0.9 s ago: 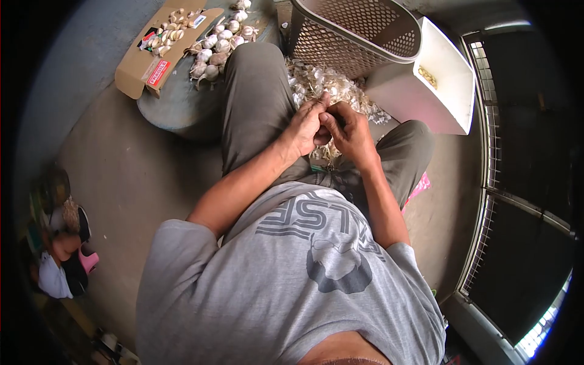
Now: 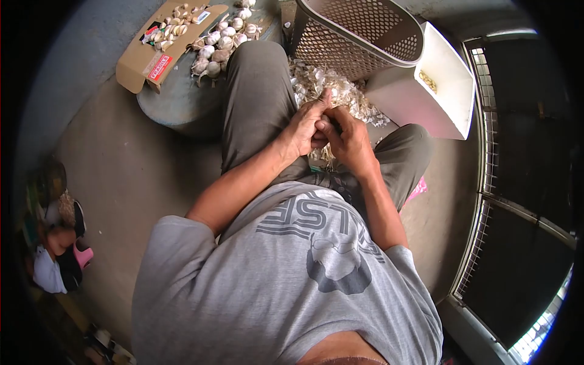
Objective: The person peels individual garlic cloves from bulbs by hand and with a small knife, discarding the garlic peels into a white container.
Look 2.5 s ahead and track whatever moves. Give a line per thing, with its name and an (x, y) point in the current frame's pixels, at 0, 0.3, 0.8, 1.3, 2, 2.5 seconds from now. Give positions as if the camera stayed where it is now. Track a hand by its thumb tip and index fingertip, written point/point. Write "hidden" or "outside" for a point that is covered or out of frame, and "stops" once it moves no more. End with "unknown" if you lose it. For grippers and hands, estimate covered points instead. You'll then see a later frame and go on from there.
garlic clove: (328, 110) (323, 113) (330, 113) (337, 114) stops
left hand: (324, 89)/(329, 112) (319, 88)/(327, 111) (332, 97)/(337, 113) (333, 102)/(340, 116) (335, 97)/(339, 119) (336, 96)/(340, 119)
right hand: (320, 123)/(325, 115) (320, 121)/(322, 110) (330, 120)/(334, 113) (329, 130)/(330, 122) (331, 128)/(338, 123) (332, 121)/(337, 126)

